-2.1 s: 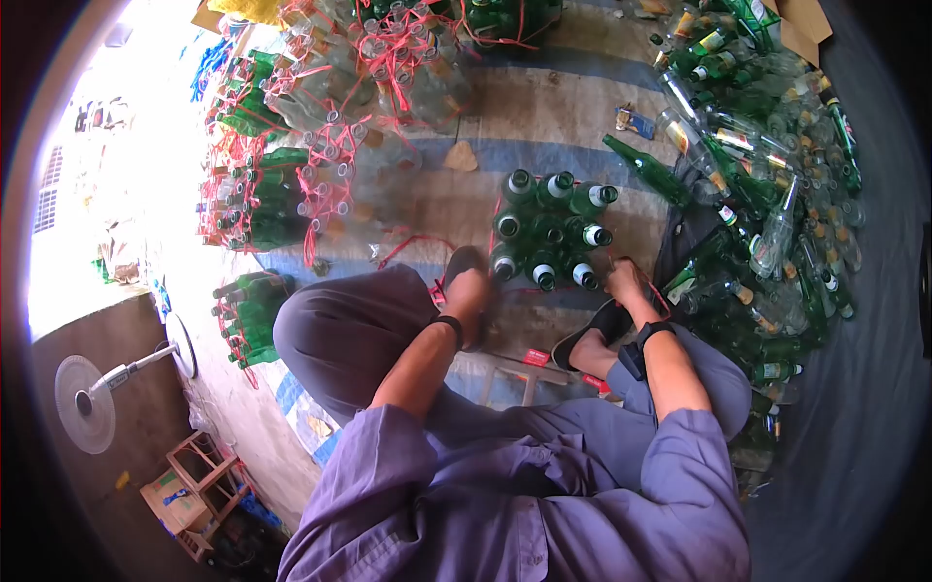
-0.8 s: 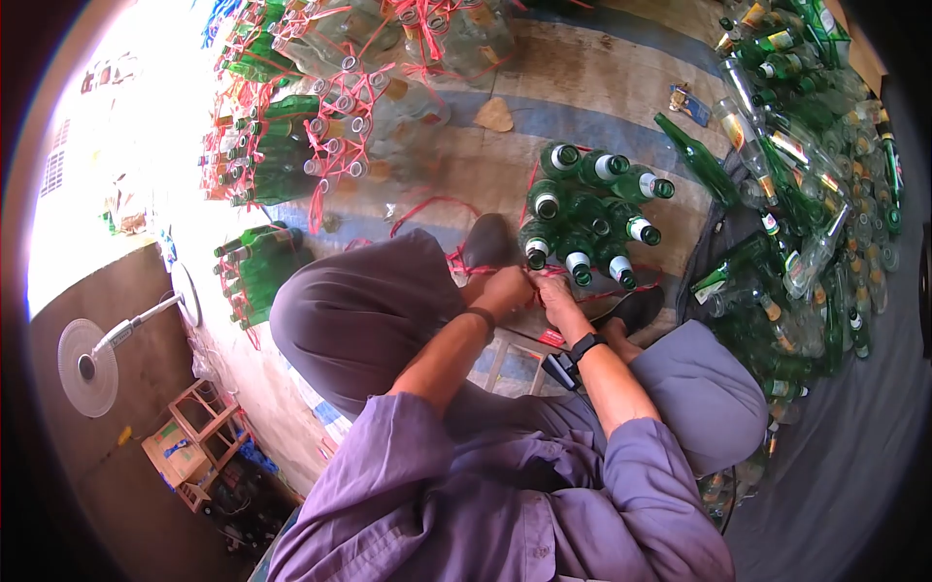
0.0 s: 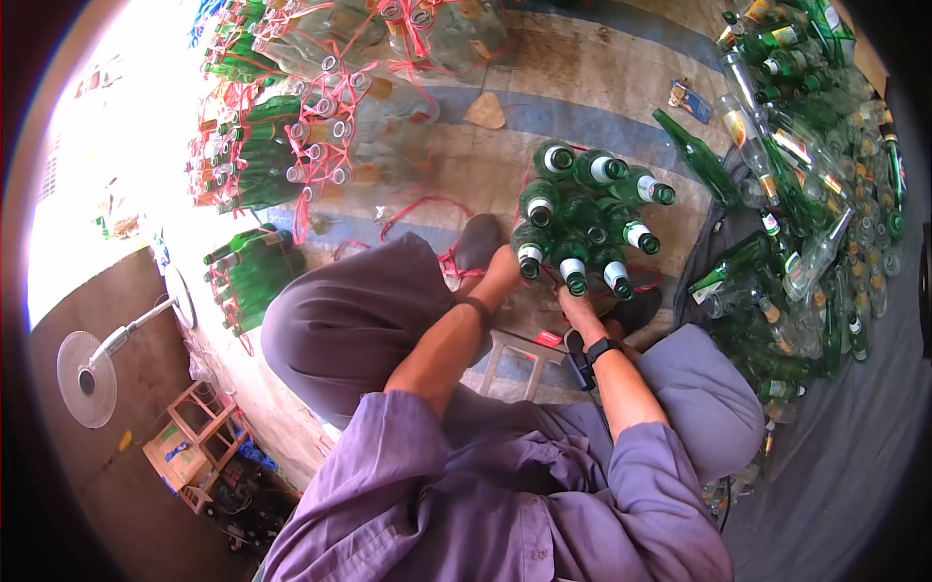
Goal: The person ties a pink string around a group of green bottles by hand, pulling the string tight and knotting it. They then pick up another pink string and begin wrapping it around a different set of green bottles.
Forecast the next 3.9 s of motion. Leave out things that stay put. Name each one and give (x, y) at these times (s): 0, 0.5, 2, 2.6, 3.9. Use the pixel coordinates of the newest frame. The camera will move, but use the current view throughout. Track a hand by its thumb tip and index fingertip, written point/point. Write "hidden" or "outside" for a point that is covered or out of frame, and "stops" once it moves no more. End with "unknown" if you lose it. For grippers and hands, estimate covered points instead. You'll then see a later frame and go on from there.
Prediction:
pink plastic string: (542, 282) (540, 277) (535, 288) (526, 273) (523, 270)
left hand: (532, 252)/(534, 257) (527, 244)/(531, 254) (532, 267)/(533, 268) (518, 264)/(515, 272) (512, 255)/(512, 259)
right hand: (564, 282)/(565, 285) (555, 290)/(553, 291) (485, 315)/(488, 310) (537, 271)/(534, 278) (537, 260)/(534, 261)

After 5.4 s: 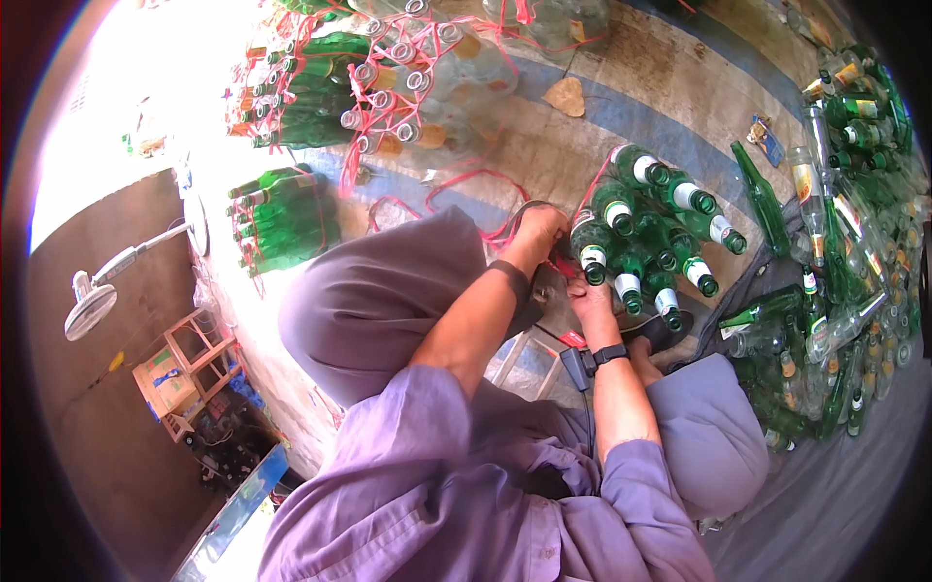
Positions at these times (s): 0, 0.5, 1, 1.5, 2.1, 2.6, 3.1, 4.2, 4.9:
pink plastic string: (564, 262) (567, 262) (573, 277) (576, 274) (569, 245) (565, 228) (562, 235) (565, 273) (565, 265)
left hand: (554, 235)/(560, 231) (557, 233)/(561, 227) (566, 228)/(566, 229) (571, 231)/(576, 233) (560, 224)/(560, 224) (558, 206)/(556, 210) (551, 217)/(550, 211) (566, 222)/(567, 216) (565, 213)/(561, 213)
right hand: (582, 258)/(581, 261) (603, 268)/(603, 268) (594, 267)/(594, 270) (588, 263)/(583, 269) (568, 253)/(568, 250) (568, 238)/(565, 238) (569, 243)/(566, 243) (585, 258)/(591, 258) (585, 261)/(583, 260)

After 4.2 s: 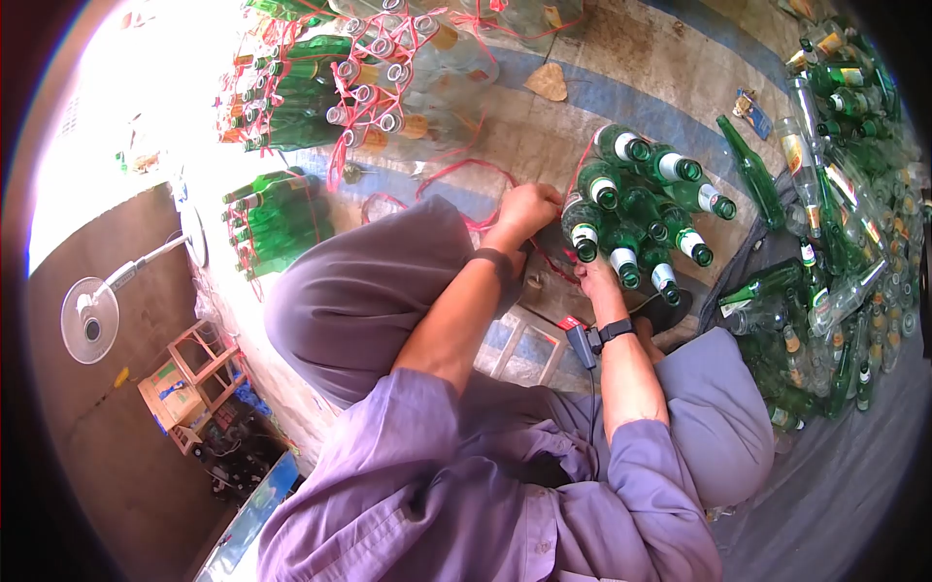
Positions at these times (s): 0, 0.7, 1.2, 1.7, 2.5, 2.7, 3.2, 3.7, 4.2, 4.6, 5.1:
pink plastic string: (558, 256) (558, 248) (560, 242) (566, 240) (557, 243) (556, 244) (554, 245) (553, 240) (551, 229) stops
left hand: (555, 204)/(556, 198) (554, 196)/(550, 196) (553, 208)/(554, 204) (552, 222)/(556, 217) (553, 228)/(554, 222) (556, 231)/(554, 226) (557, 231)/(557, 231) (553, 229)/(553, 232) (544, 223)/(542, 228) (543, 226)/(547, 224) (551, 224)/(554, 229)
right hand: (578, 240)/(584, 240) (578, 245)/(577, 244) (583, 243)/(581, 245) (572, 248)/(568, 257) (538, 252)/(532, 256) (535, 251)/(530, 255) (563, 235)/(560, 241) (555, 237)/(556, 237) (554, 231)/(555, 233) (543, 231)/(542, 233) (540, 236)/(540, 241)

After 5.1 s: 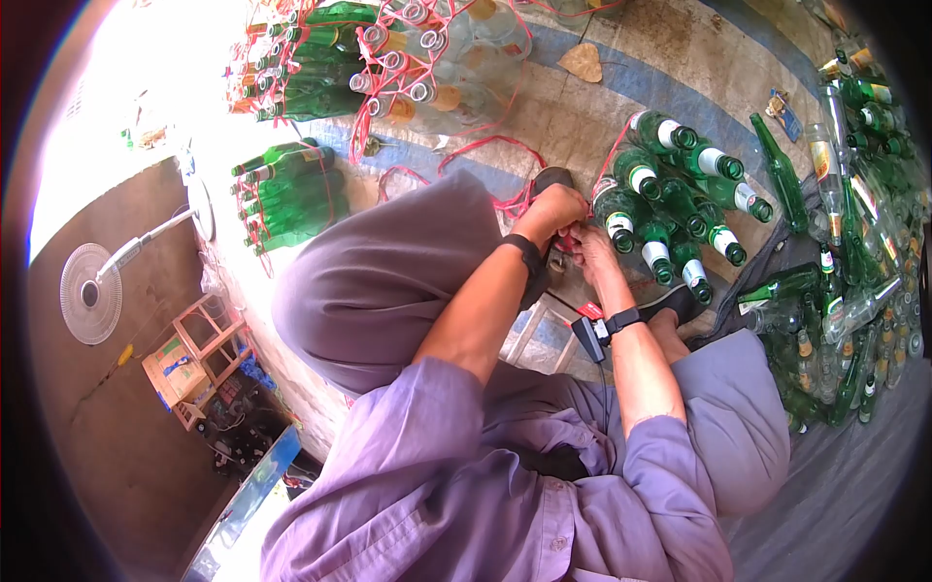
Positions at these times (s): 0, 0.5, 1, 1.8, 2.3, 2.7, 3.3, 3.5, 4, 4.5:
pink plastic string: (585, 217) (586, 216) (590, 221) (598, 242) (601, 251) (600, 249) stops
left hand: (582, 209)/(585, 214) (587, 215)/(586, 226) (588, 235)/(581, 240) (592, 263)/(579, 269) (595, 276)/(584, 268) (594, 261)/(590, 259) (587, 226)/(591, 226) (588, 226)/(586, 234) (585, 220)/(585, 227) (601, 238)/(590, 233)
right hand: (570, 220)/(570, 226) (586, 223)/(584, 225) (597, 226)/(596, 228) (596, 249)/(594, 255) (603, 258)/(599, 258) (603, 259)/(602, 263) (597, 254)/(595, 258) (588, 253)/(585, 260) (599, 252)/(595, 254) (604, 247)/(599, 251)

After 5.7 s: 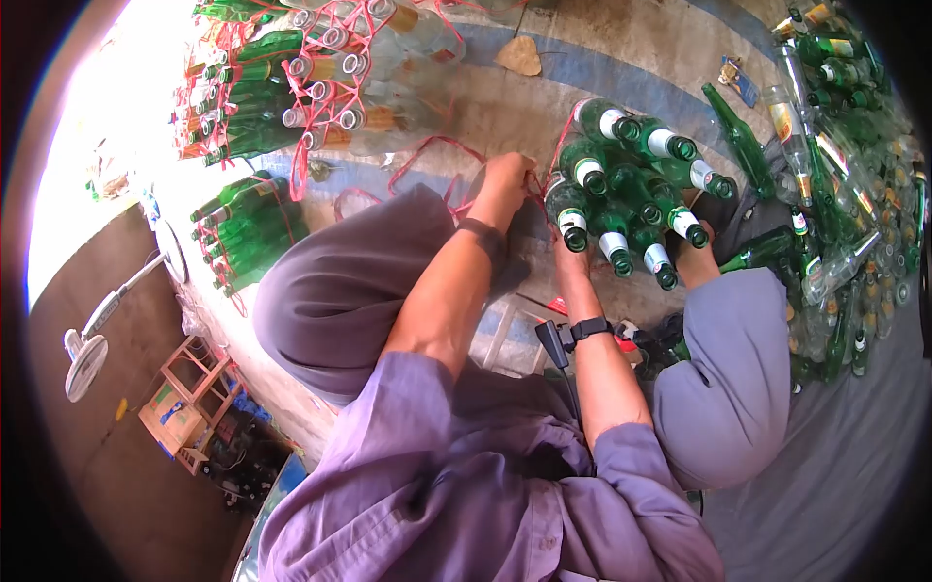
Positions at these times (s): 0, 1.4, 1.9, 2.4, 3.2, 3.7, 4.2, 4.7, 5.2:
pink plastic string: (542, 195) (544, 185) (539, 197) (520, 203) (544, 220) (545, 217) (541, 215) stops
left hand: (531, 184)/(529, 181) (543, 185)/(545, 186) (538, 172)/(534, 176) (493, 174)/(497, 185) (531, 189)/(534, 177) (532, 193)/(535, 193) (526, 200)/(531, 197) (528, 200)/(535, 197) (537, 207)/(533, 212)
right hand: (554, 224)/(555, 232) (552, 228)/(552, 234) (560, 222)/(560, 226) (558, 222)/(558, 223) (551, 221)/(550, 228) (553, 221)/(550, 228) (533, 224)/(531, 230) (528, 221)/(525, 226) (545, 214)/(542, 210)

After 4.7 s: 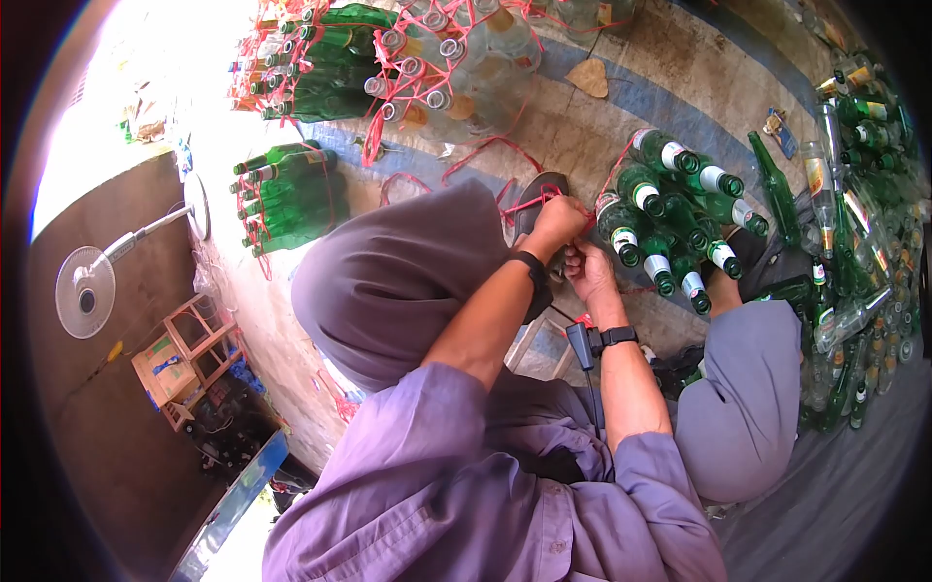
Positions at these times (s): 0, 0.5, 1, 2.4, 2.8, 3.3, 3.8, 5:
left hand: (579, 214)/(585, 212) (588, 221)/(585, 225) (591, 217)/(590, 217) (589, 215)/(587, 224) (588, 215)/(584, 226) (587, 221)/(586, 229) (578, 216)/(580, 225) (565, 200)/(564, 201)
right hand: (577, 233)/(574, 237) (592, 230)/(590, 225) (588, 224)/(586, 228) (575, 268)/(582, 271) (592, 249)/(596, 247) (594, 220)/(591, 224) (589, 219)/(590, 221) (589, 217)/(589, 215)

